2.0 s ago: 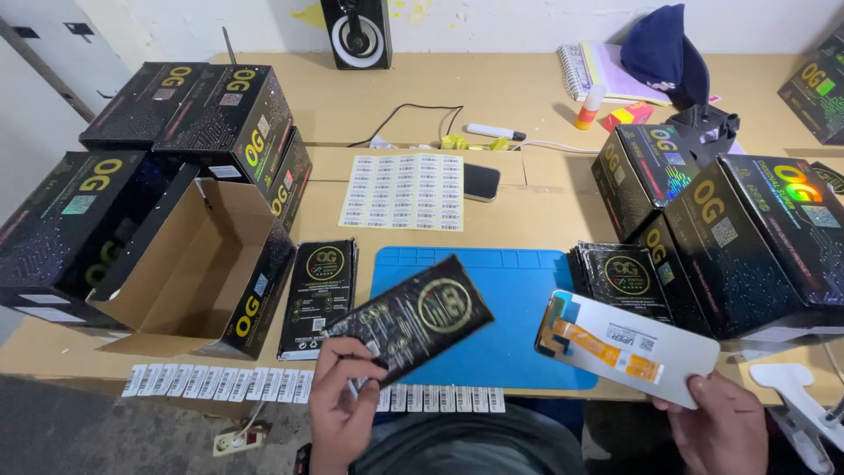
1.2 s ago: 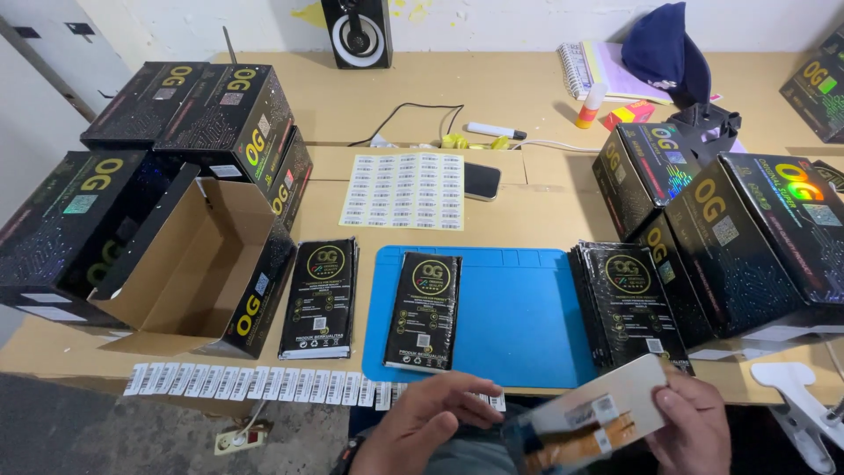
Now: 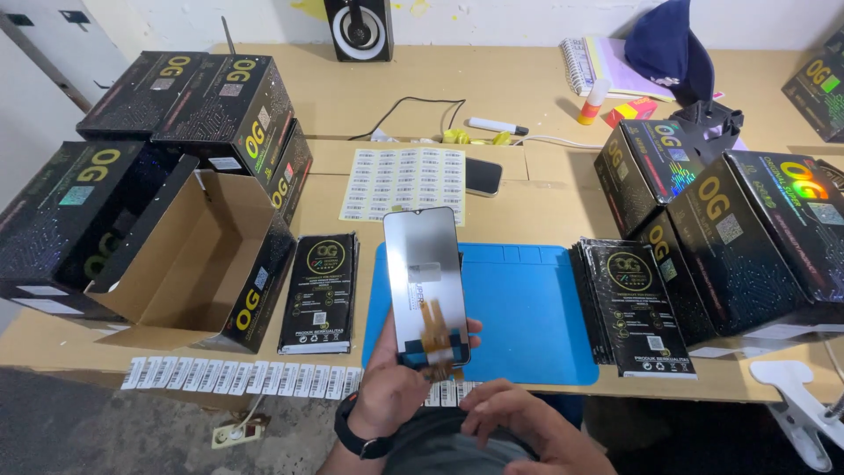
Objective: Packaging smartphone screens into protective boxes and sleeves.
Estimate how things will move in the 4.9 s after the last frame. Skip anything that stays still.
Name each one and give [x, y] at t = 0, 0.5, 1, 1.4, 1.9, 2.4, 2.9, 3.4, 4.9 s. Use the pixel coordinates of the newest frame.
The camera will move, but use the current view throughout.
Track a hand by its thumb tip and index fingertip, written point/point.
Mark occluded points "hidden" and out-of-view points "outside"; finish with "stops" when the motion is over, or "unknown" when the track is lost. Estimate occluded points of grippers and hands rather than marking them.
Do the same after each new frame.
smartphone screen with orange flex cable: [427, 288] [432, 281] [426, 273] [442, 280] [475, 305] [477, 307] [478, 310] [466, 303] [485, 301]
left hand: [428, 372]/[430, 290] [414, 362]/[432, 276] [406, 358]/[426, 270] [436, 363]/[451, 280] [487, 381]/[456, 309] [491, 379]/[459, 309] [492, 371]/[468, 305] [476, 363]/[450, 299] [480, 353]/[479, 299]
right hand: [503, 458]/[478, 409] [495, 454]/[455, 393] outside/[471, 467] [508, 452]/[494, 421] [491, 383]/[488, 367] [497, 379]/[491, 366] [499, 382]/[493, 367] [504, 375]/[508, 333] [488, 383]/[493, 312]

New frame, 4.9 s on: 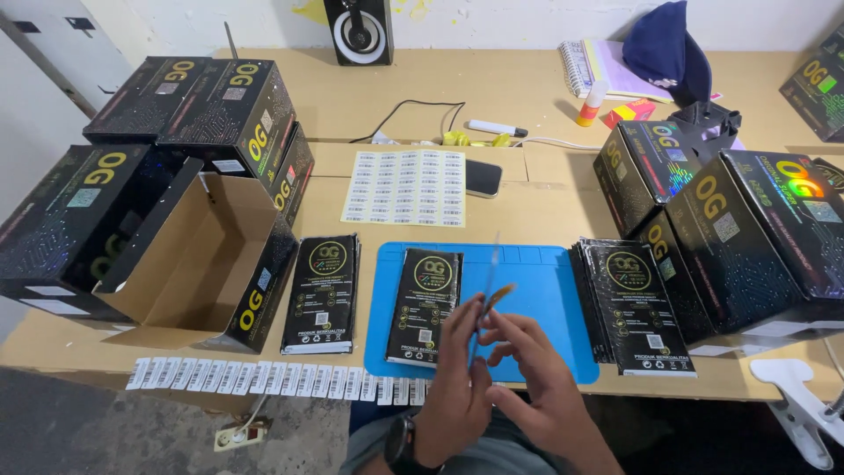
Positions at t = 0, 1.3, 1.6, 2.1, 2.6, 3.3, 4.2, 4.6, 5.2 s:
smartphone screen with orange flex cable: [485, 301] [541, 326] [511, 297] [482, 278] [474, 269] [480, 273] [479, 274] [513, 298] [516, 302]
left hand: [481, 352]/[479, 299] [516, 393]/[513, 358] [495, 364]/[493, 333] [473, 348]/[462, 299] [462, 337]/[462, 293] [473, 348]/[477, 316] [443, 315]/[458, 362] [471, 354]/[470, 315] [486, 368]/[486, 326]
right hand: [489, 382]/[493, 312] [589, 285]/[604, 280] [514, 387]/[509, 375] [626, 412]/[614, 413] outside/[583, 469] outside outside [604, 337]/[599, 332] [512, 382]/[486, 341]

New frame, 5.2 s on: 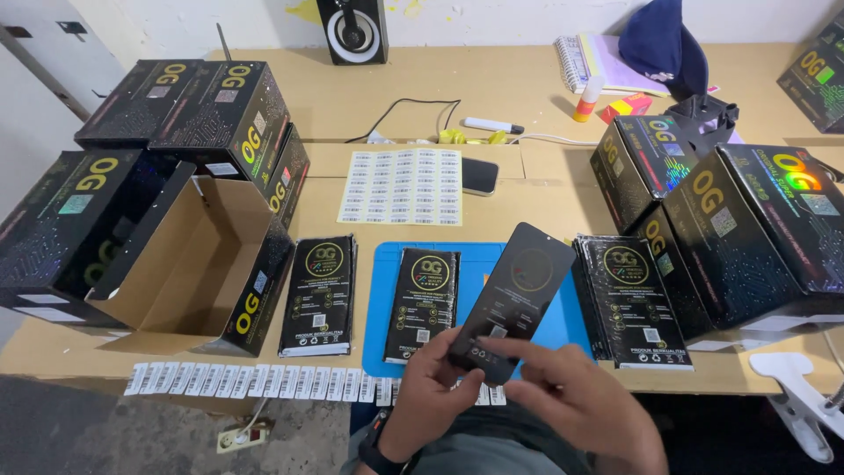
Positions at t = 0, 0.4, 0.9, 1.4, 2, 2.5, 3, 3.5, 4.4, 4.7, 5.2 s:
smartphone screen with orange flex cable: [512, 303] [512, 310] [521, 313] [515, 309] [519, 310] [519, 312] [475, 290] [480, 292] [494, 317] stops
left hand: [483, 370]/[483, 328] [479, 374]/[481, 332] [484, 373]/[486, 334] [481, 370]/[481, 329] [487, 373]/[493, 334] [489, 373]/[498, 349] [488, 359]/[472, 324] [477, 352]/[472, 317] [474, 324]/[495, 322] [433, 319]/[484, 308] [488, 343]/[498, 321]
right hand: [509, 384]/[483, 343] [584, 306]/[579, 272] [544, 312]/[549, 329] [511, 337]/[558, 331] [516, 321]/[532, 316] [517, 368]/[530, 335] [487, 355]/[478, 309] [485, 334]/[477, 316] [484, 366]/[484, 342] [485, 363]/[486, 342] [490, 349]/[493, 323]

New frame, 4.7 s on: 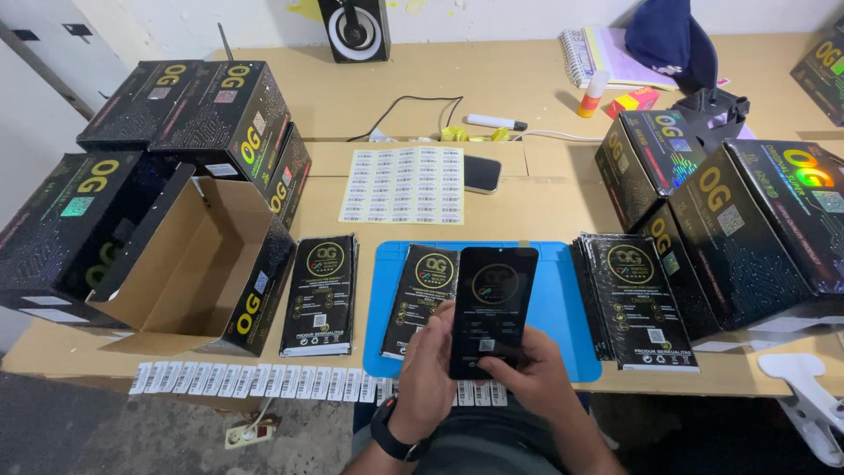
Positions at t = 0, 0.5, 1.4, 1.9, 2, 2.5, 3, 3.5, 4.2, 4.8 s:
left hand: [431, 317]/[482, 305] [486, 341]/[497, 318] [471, 339]/[482, 316] [466, 335]/[479, 316] [464, 334]/[476, 318] [477, 342]/[493, 319] [471, 339]/[488, 319] [473, 338]/[484, 320] stops
right hand: [484, 360]/[486, 339] [490, 345]/[493, 319] [504, 343]/[487, 336] [502, 347]/[482, 326] [501, 351]/[481, 328] [494, 349]/[485, 331] [504, 366]/[485, 332] [487, 351]/[483, 343] stops

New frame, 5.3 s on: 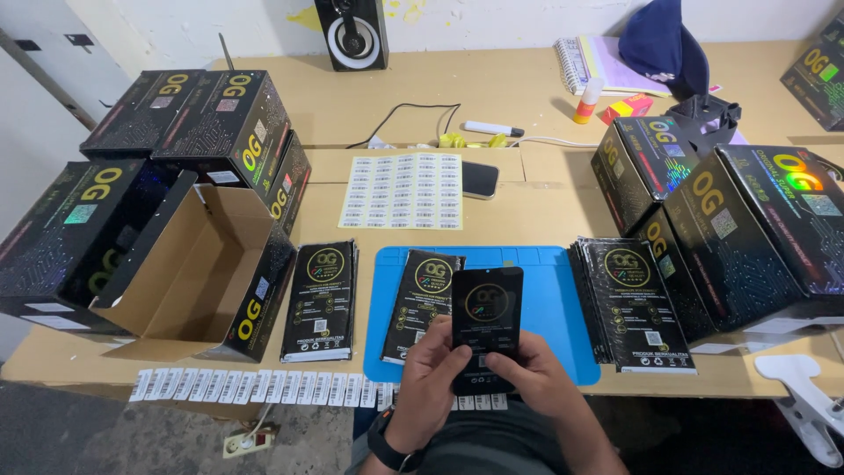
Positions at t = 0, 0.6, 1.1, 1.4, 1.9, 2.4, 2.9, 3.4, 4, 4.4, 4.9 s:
smartphone screen with orange flex cable: [487, 330] [487, 331] [487, 330] [487, 331] [486, 331] [484, 332] [484, 330] [476, 318] [491, 312] [488, 307] [500, 313]
left hand: [468, 344]/[479, 324] [468, 343]/[477, 322] [468, 343]/[479, 325] [468, 344]/[479, 325] [468, 344]/[479, 325] [467, 345]/[479, 328] [465, 344]/[478, 328] [459, 331]/[470, 315] [483, 351]/[487, 329] [492, 349]/[488, 329] [502, 355]/[500, 332]
right hand: [488, 357]/[481, 354] [487, 357]/[477, 353] [487, 357]/[476, 352] [486, 359]/[475, 351] [486, 359]/[475, 350] [484, 359]/[476, 357] [486, 357]/[474, 347] [495, 358]/[478, 320] [493, 352]/[494, 315] [490, 352]/[490, 324] [507, 342]/[497, 332]

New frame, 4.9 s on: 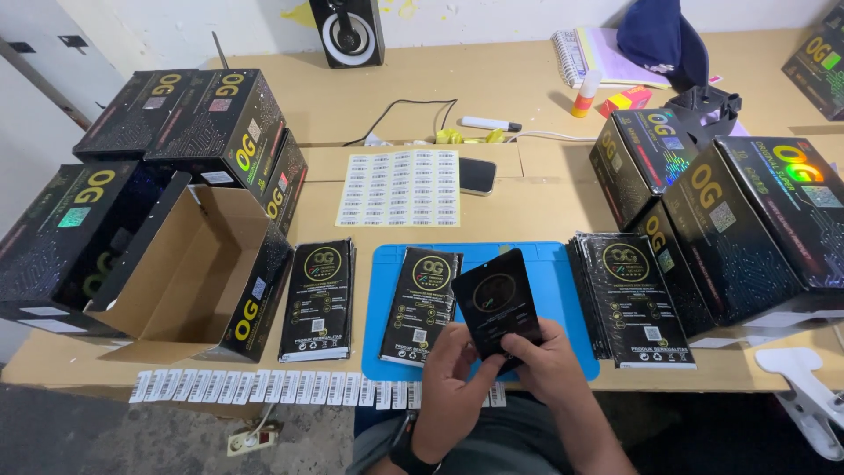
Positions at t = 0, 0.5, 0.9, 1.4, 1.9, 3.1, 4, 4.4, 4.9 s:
smartphone screen with orange flex cable: [498, 310] [490, 304] [486, 304] [509, 337] [538, 306] [514, 312] [514, 314] [500, 298] [505, 299]
left hand: [500, 353]/[498, 329] [484, 348]/[476, 316] [482, 349]/[473, 314] [475, 363]/[484, 331] [478, 367]/[460, 376] [490, 363]/[497, 357] [489, 371]/[496, 366] [481, 365]/[493, 356] [494, 371]/[497, 346]
right hand: [506, 339]/[497, 328] [525, 327]/[499, 340] [502, 347]/[490, 327] [545, 302]/[533, 285] [589, 270]/[600, 254] [567, 379]/[572, 366] [573, 333]/[552, 294] [542, 330]/[546, 345] [506, 350]/[494, 328]

